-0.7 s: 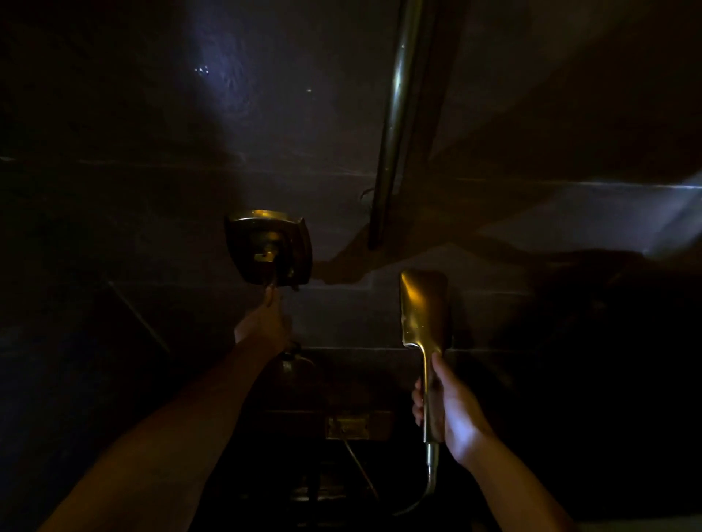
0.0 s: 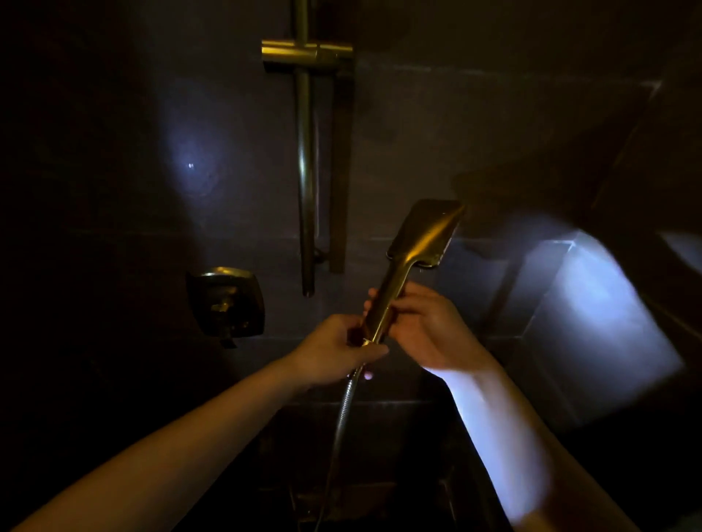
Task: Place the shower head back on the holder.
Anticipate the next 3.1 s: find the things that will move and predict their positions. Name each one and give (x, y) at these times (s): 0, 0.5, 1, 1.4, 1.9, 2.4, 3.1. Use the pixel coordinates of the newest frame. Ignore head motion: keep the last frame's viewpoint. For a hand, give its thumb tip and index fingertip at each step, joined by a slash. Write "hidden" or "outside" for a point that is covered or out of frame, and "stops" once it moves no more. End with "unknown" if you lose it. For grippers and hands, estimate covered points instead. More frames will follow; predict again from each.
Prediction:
rectangular metal handheld shower head: (408, 261) outside outside outside outside outside outside
left hand: (382, 349)/(381, 344) (436, 160)/(426, 150) (399, 20)/(392, 1) (364, 21)/(358, 2) (362, 2)/outside (355, 23)/(344, 3) (335, 42)/(339, 13)
right hand: (389, 301)/(380, 289) (422, 77)/(437, 50) outside outside outside outside (340, 29)/(347, 5)

